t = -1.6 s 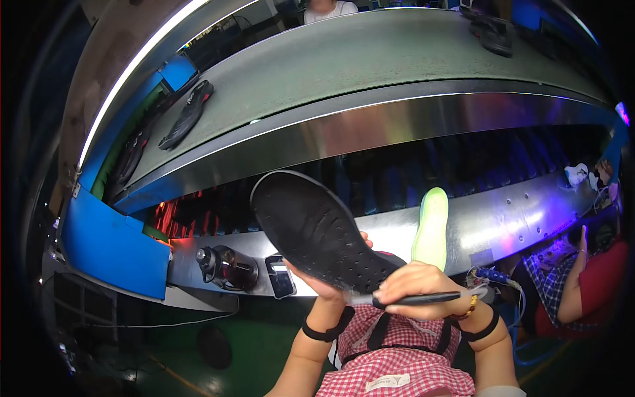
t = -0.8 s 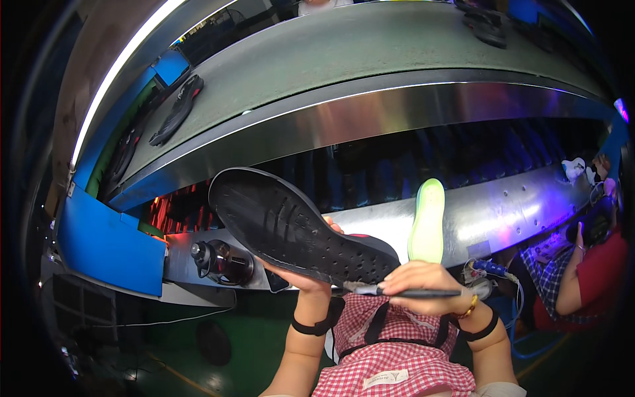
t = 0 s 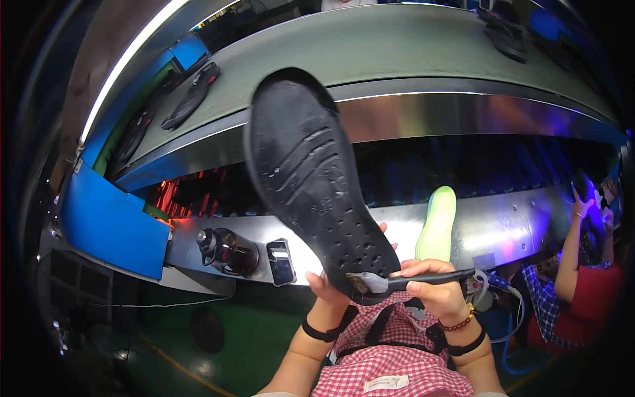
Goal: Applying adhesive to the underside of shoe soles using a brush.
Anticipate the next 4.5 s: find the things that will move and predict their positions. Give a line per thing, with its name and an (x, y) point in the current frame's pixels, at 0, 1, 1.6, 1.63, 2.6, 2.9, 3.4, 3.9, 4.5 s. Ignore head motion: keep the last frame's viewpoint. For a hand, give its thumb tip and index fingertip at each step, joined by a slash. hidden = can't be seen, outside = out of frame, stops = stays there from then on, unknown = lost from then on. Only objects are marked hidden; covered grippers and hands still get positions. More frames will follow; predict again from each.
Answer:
black shoe sole with red accent: (317, 194) (405, 260) (395, 264) (394, 265) (354, 258) (362, 260) (350, 258) (324, 248) (314, 250)
black-handled glue brush: (410, 281) (426, 307) (434, 300) (434, 303) (408, 268) (399, 272) (400, 275) (411, 314) (432, 301)
left hand: (289, 265)/(351, 209) (373, 278)/(398, 260) (344, 273)/(368, 262) (340, 272)/(366, 263) (312, 235)/(369, 224) (315, 240)/(368, 226) (294, 248)/(350, 216) (266, 256)/(326, 204) (248, 273)/(305, 199)
right hand: (405, 295)/(399, 280) (423, 316)/(407, 315) (434, 308)/(419, 305) (433, 309)/(419, 304) (397, 279)/(394, 265) (384, 277)/(381, 266) (385, 286)/(383, 274) (397, 322)/(391, 313) (420, 315)/(414, 304)

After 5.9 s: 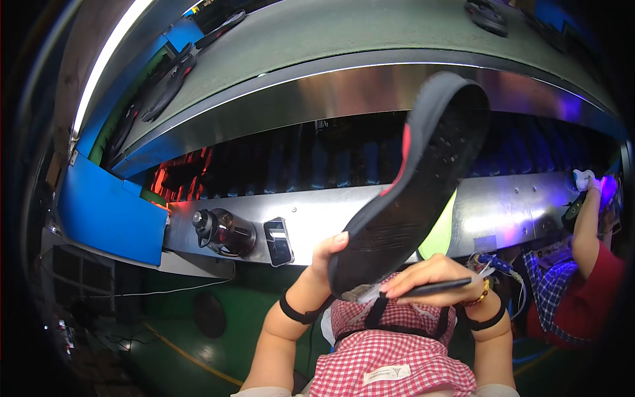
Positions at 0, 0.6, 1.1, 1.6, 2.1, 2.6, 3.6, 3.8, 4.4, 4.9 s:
black shoe sole with red accent: (415, 194) (416, 245) (403, 251) (395, 251) (391, 251) (393, 223) (383, 231) (388, 222) (190, 64) (190, 64)
black-handled glue brush: (415, 291) (424, 299) (446, 279) (461, 279) (472, 261) (434, 247) (410, 284) (433, 277) (468, 235) (457, 228)
left hand: (340, 238)/(383, 224) (378, 247)/(398, 247) (364, 250)/(385, 249) (350, 261)/(368, 256) (342, 268)/(360, 254) (346, 240)/(377, 236) (354, 245)/(375, 243) (349, 249)/(372, 240) (186, 105)/(211, 73) (313, 6)/(326, 28)
right hand: (408, 303)/(397, 293) (426, 309)/(408, 304) (446, 285)/(427, 284) (459, 279)/(439, 276) (463, 271)/(451, 261) (424, 251)/(418, 242) (409, 285)/(398, 276) (461, 264)/(435, 272) (495, 231)/(481, 230) (485, 226)/(467, 224)

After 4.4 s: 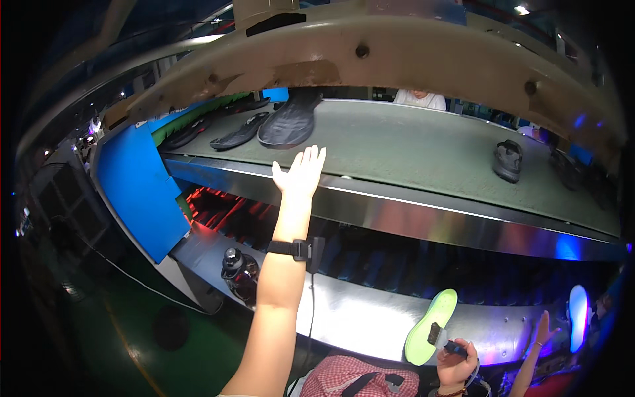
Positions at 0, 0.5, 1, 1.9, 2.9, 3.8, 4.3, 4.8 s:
black shoe sole with red accent: (508, 161) (508, 161) (508, 161) (434, 254) (394, 330) (386, 326) (383, 308) (354, 291)
black-handled glue brush: (449, 343) (441, 338) (440, 343) (457, 340) (414, 309) (412, 345) (403, 355) (413, 347)
left hand: (273, 162)/(302, 148) (402, 143)/(403, 161) (494, 194)/(501, 166) (348, 288)/(389, 273) (360, 314)/(396, 312) (345, 307)/(385, 307) (330, 299)/(393, 298) (304, 296)/(367, 283)
right hand: (473, 343)/(461, 341) (465, 340)/(450, 336) (442, 340)/(435, 332) (455, 341)/(458, 335) (402, 309)/(404, 298) (397, 350)/(396, 339) (392, 361)/(390, 352) (400, 356)/(401, 344)

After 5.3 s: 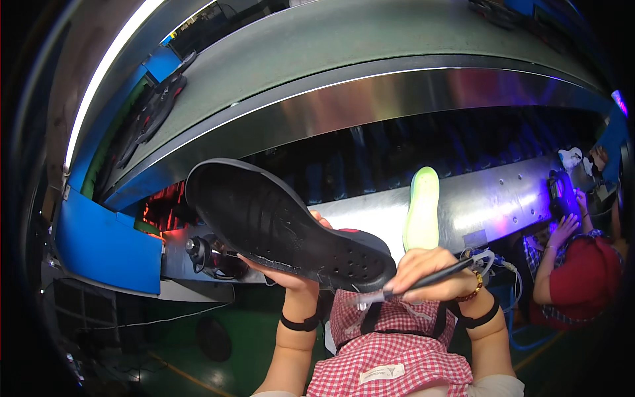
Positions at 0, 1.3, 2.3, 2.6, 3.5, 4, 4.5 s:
black shoe sole with red accent: (285, 228) (358, 187) (384, 255) (377, 256) (324, 247) (339, 251) (324, 257)
black-handled glue brush: (415, 284) (404, 277) (414, 287) (417, 279) (406, 278) (370, 283) (370, 300)
left hand: (238, 256)/(299, 209) (322, 264)/(358, 225) (343, 265)/(372, 249) (322, 260)/(349, 250) (309, 242)/(335, 222) (294, 241)/(342, 222) (270, 250)/(323, 217)
right hand: (401, 298)/(393, 287) (396, 290)/(387, 280) (416, 297)/(397, 294) (420, 290)/(403, 287) (403, 289)/(396, 275) (365, 288)/(362, 281) (357, 307)/(350, 299)

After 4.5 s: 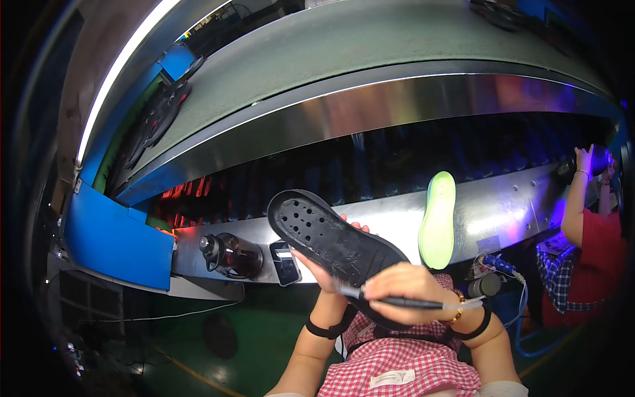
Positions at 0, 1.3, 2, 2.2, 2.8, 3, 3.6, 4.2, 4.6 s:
black shoe sole with red accent: (342, 256) (304, 245) (342, 194) (355, 193) (410, 227) (411, 241) (404, 257) (394, 260) (387, 262)
black-handled glue brush: (389, 299) (430, 298) (407, 299) (408, 287) (422, 301) (428, 305) (446, 289) (459, 279) (461, 256)
left hand: (288, 249)/(343, 217) (237, 265)/(298, 194) (306, 258)/(365, 223) (311, 253)/(368, 221) (356, 247)/(388, 241) (364, 248)/(393, 246) (374, 262)/(393, 264) (354, 277)/(374, 276) (344, 283)/(361, 275)
right hand: (376, 306)/(369, 297) (423, 313)/(415, 303) (401, 310)/(392, 299) (407, 302)/(396, 291) (415, 312)/(402, 305) (426, 319)/(408, 315) (445, 298)/(425, 298) (458, 288)/(440, 287) (460, 268)/(448, 263)

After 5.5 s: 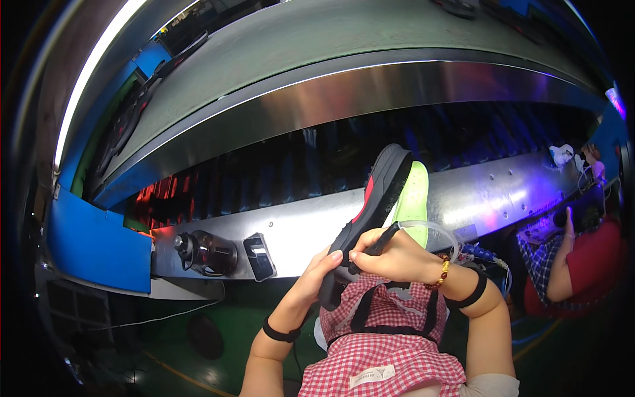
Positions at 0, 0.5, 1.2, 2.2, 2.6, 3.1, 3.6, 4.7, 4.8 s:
black shoe sole with red accent: (367, 224) (347, 228) (347, 233) (345, 224) (345, 224) (173, 87) stops
black-handled glue brush: (369, 250) (404, 201) (365, 239) (356, 300) (459, 245) (463, 225) (442, 220) (426, 230) (426, 229)
left hand: (339, 253)/(354, 248) (316, 249)/(342, 239) (321, 246)/(347, 239) (309, 247)/(341, 236) (288, 261)/(319, 250) (209, 147)/(230, 117) (347, 247)/(334, 231) (339, 251)/(329, 236) (339, 251)/(329, 235)
right hand: (355, 257)/(356, 258) (396, 197)/(388, 199) (361, 249)/(359, 231) (358, 312)/(348, 296) (485, 249)/(467, 237) (489, 235)/(477, 219) (466, 225)/(454, 215) (447, 232)/(431, 223) (447, 231)/(430, 222)

